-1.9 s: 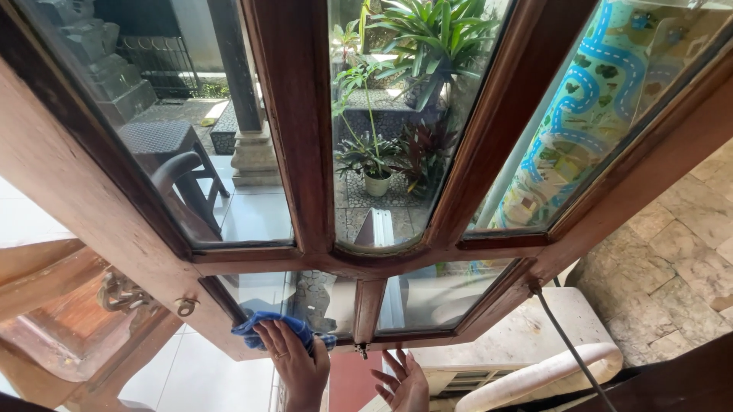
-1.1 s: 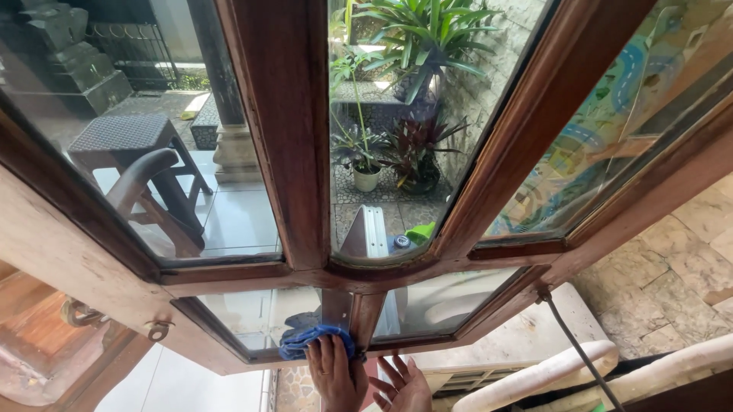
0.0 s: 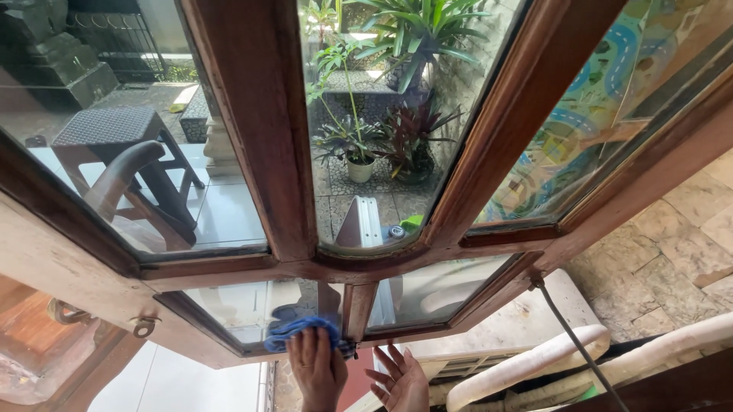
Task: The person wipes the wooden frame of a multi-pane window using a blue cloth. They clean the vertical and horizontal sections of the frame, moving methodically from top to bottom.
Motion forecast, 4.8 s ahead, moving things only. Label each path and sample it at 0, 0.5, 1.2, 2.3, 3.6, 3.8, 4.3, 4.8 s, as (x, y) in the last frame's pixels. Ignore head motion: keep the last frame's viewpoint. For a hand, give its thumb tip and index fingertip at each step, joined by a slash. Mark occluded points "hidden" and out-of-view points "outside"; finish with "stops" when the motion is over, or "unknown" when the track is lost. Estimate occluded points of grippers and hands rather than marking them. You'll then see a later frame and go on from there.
blue cloth: (304, 332) (289, 335) (265, 341) (276, 340) (286, 337) (264, 339) (308, 332) (296, 334)
left hand: (336, 348)/(323, 330) (323, 344)/(296, 333) (294, 346)/(256, 337) (301, 344)/(272, 334) (314, 344)/(291, 332) (289, 345)/(259, 335) (335, 350)/(330, 331) (318, 345)/(307, 328)

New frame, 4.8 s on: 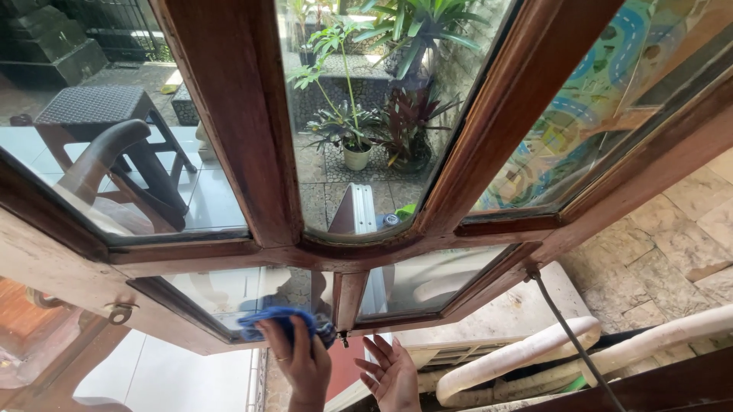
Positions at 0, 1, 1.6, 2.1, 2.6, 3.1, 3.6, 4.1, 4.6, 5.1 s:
blue cloth: (285, 323) (294, 309) (235, 312) (258, 316) (262, 308) (289, 314) (271, 321) (296, 317) (272, 323) (303, 318)
left hand: (308, 334)/(297, 317) (320, 332)/(323, 306) (261, 322)/(252, 300) (287, 329)/(265, 307) (294, 317)/(271, 303) (317, 333)/(306, 315) (296, 330)/(281, 316) (320, 331)/(319, 316) (299, 330)/(276, 318) (329, 333)/(321, 316)

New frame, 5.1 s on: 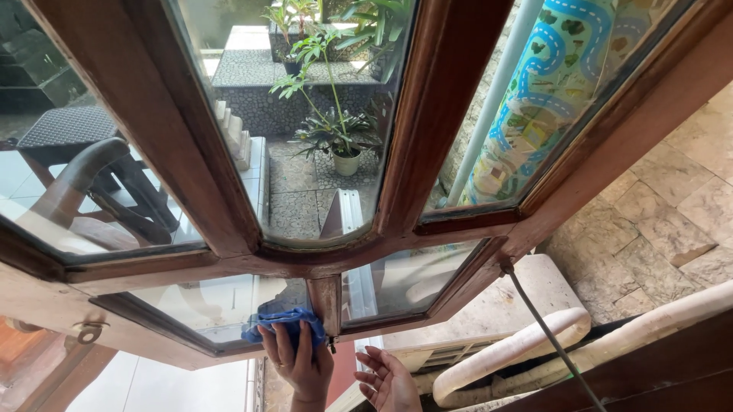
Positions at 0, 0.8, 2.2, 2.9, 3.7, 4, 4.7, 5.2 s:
blue cloth: (286, 325) (272, 329) (277, 328) (262, 334) (250, 333) (267, 336) (279, 329) (262, 333)
left hand: (313, 338)/(304, 322) (299, 340)/(284, 322) (304, 338)/(288, 323) (294, 336)/(259, 330) (277, 337)/(245, 329) (295, 336)/(262, 330) (309, 336)/(285, 324) (291, 336)/(262, 330)

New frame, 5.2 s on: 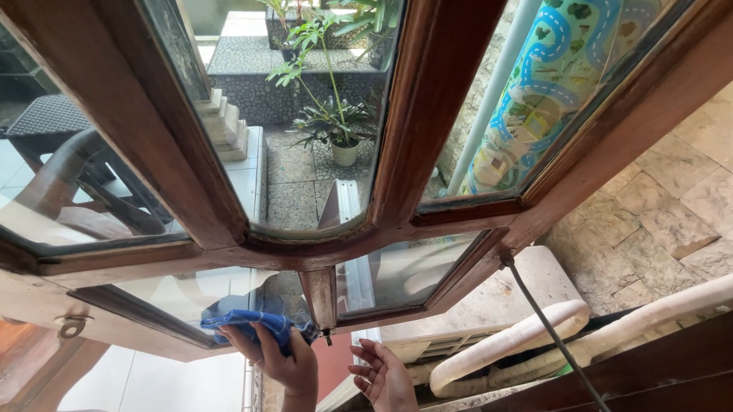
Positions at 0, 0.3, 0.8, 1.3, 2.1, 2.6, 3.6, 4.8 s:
blue cloth: (254, 326) (265, 325) (274, 322) (245, 327) (258, 325) (246, 328) (266, 326) (267, 325)
left hand: (284, 329)/(255, 323) (295, 328)/(267, 318) (301, 328)/(281, 317) (276, 331)/(240, 326) (287, 330)/(261, 320) (281, 331)/(241, 327) (298, 328)/(264, 321) (304, 328)/(270, 322)

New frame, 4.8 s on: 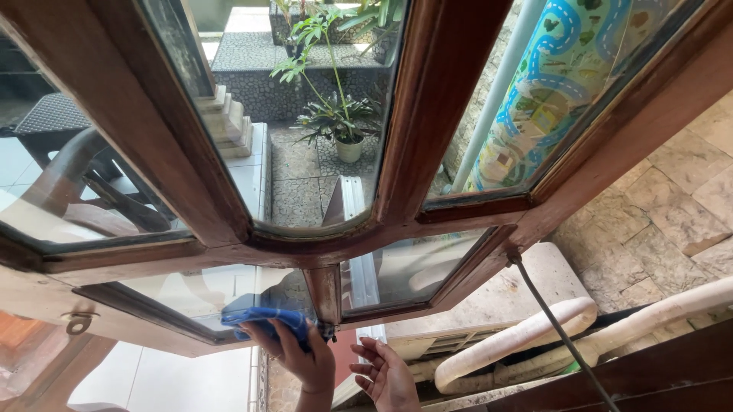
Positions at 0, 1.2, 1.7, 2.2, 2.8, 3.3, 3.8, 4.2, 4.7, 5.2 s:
blue cloth: (270, 322) (279, 332) (392, 340) (393, 324) (462, 290) (444, 291) (369, 298) (430, 284) (385, 294) (397, 292)
left hand: (308, 325)/(273, 319) (310, 341)/(288, 335) (409, 369)/(413, 364) (392, 373)/(405, 343) (379, 360)/(370, 320) (369, 340)/(362, 316) unknown
right hand: (378, 343)/(362, 340) (378, 342)/(363, 339) (409, 318)/(363, 336) unknown

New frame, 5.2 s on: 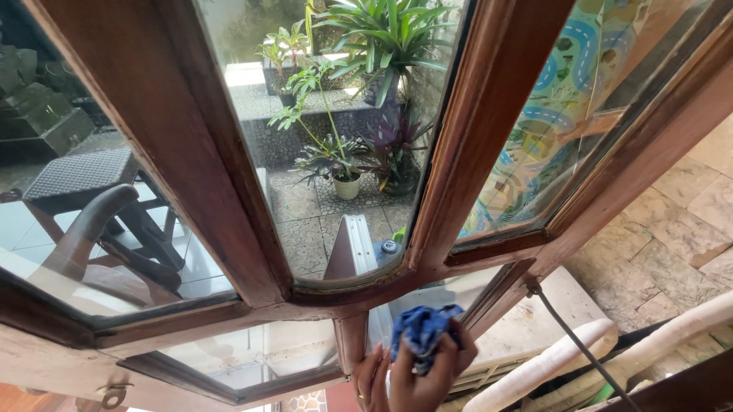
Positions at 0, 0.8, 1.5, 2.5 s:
blue cloth: (424, 331) (427, 333) (443, 333) (424, 329)
right hand: (406, 335)/(424, 330) (411, 333)/(431, 330) (435, 330)/(452, 328) (420, 335)/(437, 328)

